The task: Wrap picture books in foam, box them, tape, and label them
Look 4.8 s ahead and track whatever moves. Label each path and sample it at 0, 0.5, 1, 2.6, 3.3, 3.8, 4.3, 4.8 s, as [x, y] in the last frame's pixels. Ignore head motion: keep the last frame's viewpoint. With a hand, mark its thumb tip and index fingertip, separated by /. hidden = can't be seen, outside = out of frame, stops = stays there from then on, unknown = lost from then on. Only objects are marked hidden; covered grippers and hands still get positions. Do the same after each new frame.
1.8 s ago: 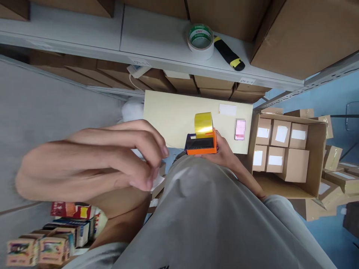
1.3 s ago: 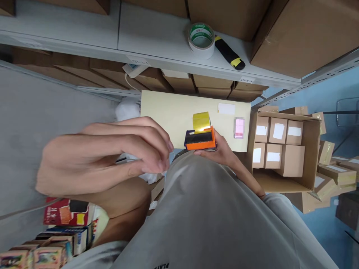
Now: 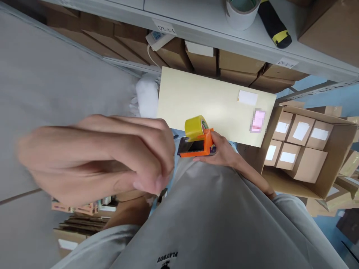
orange and blue tape dispenser with yellow tape: [197, 140] [200, 142] [202, 143] [202, 140] [202, 142] [194, 138] [203, 123] [202, 76]
right hand: [191, 161]/[198, 142] [196, 163]/[200, 142] [197, 163]/[201, 146] [193, 153]/[202, 142] [195, 155]/[205, 147] [188, 152]/[194, 141] [199, 127]/[208, 131] [197, 93]/[216, 90]

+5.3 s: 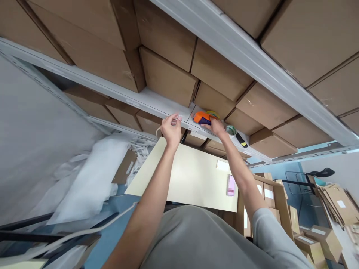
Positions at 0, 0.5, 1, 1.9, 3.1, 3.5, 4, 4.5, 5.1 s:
small pink picture book: hidden hidden hidden hidden hidden outside [147, 233] [200, 180] [211, 176]
left hand: [179, 118]/[179, 113] [177, 124]/[177, 117] [128, 186]/[124, 178] unknown
right hand: [201, 123]/[209, 121] [204, 126]/[209, 118] [185, 155]/[185, 148] unknown

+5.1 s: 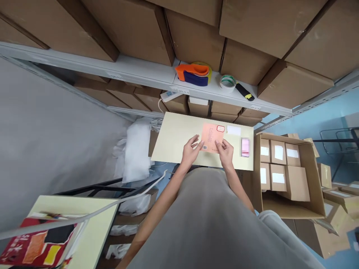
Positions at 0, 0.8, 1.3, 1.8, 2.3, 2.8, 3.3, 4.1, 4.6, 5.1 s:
small pink picture book: [213, 137] [213, 145] [209, 145] [214, 149] [211, 145] [209, 146] [215, 140] [200, 142] [201, 146] [204, 146]
left hand: [205, 142]/[203, 137] [207, 147]/[206, 141] [206, 148]/[204, 146] [204, 148]/[203, 145] [206, 151]/[206, 148] [202, 147]/[199, 145] [210, 149]/[210, 148] [197, 145]/[196, 141] [193, 145]/[187, 146] [197, 146]/[195, 145]
right hand: [216, 140]/[213, 139] [218, 146]/[213, 142] [216, 147]/[216, 142] [218, 148]/[214, 145] [208, 151]/[208, 145] [217, 146]/[212, 144] [211, 139]/[208, 141] [204, 144]/[203, 142] [209, 145]/[209, 144] [213, 147]/[212, 146]

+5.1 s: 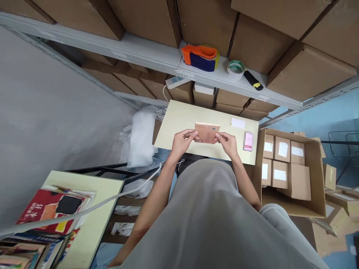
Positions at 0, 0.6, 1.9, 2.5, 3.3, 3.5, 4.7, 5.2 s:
small pink picture book: [206, 133] [213, 127] [192, 135] [174, 120] [176, 118] stops
white foam sheet: hidden hidden hidden hidden hidden hidden [114, 135] [93, 132]
left hand: [199, 133]/[197, 133] [212, 141]/[218, 137] [187, 144]/[183, 136] [171, 130]/[169, 123] [126, 142]/[124, 142] [124, 149]/[119, 152] [112, 143]/[112, 142] [92, 144]/[90, 145]
right hand: [215, 134]/[214, 135] [209, 131]/[207, 130] [197, 137]/[199, 137] [178, 121]/[181, 122] [127, 128]/[130, 128] [129, 134]/[131, 134] [131, 145]/[133, 145] [110, 140]/[116, 141]

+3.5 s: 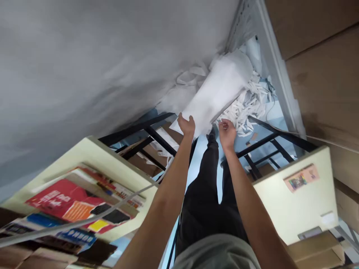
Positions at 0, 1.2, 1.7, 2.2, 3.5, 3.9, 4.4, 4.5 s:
white foam sheet: hidden [186, 73] [183, 78] [216, 117] [298, 213] [306, 229] [305, 232] [302, 231]
left hand: [190, 116]/[181, 111] [178, 86]/[177, 83] [172, 103]/[168, 102] [224, 162]/[223, 162] [294, 209]/[288, 204] [312, 244]/[308, 229] [293, 238]/[300, 238] [297, 223]/[301, 217]
right hand: [221, 122]/[221, 120] [201, 116]/[200, 116] [194, 109]/[195, 108] unknown

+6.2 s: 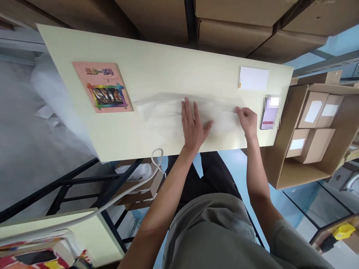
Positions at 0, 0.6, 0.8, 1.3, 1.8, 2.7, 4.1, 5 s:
small pink picture book: [104, 87] [104, 87] [104, 87] [104, 87] [104, 87] [177, 115] [183, 111] [179, 114]
white foam sheet: [188, 117] [194, 115] [194, 115] [194, 114] [194, 114] [194, 114] [208, 114] [206, 113]
left hand: [217, 121]/[199, 101] [215, 122]/[196, 102] [201, 118]/[184, 94] [195, 116]/[178, 95] [117, 108]/[104, 96] [167, 122]/[168, 123] [179, 112]/[177, 108] [173, 123]/[166, 118]
right hand: [235, 107]/[238, 116] [240, 97]/[244, 94] [240, 104]/[246, 96] [206, 115]/[213, 97] [162, 115]/[158, 102] [184, 119]/[189, 121] [185, 122]/[188, 114] [184, 124]/[187, 113]

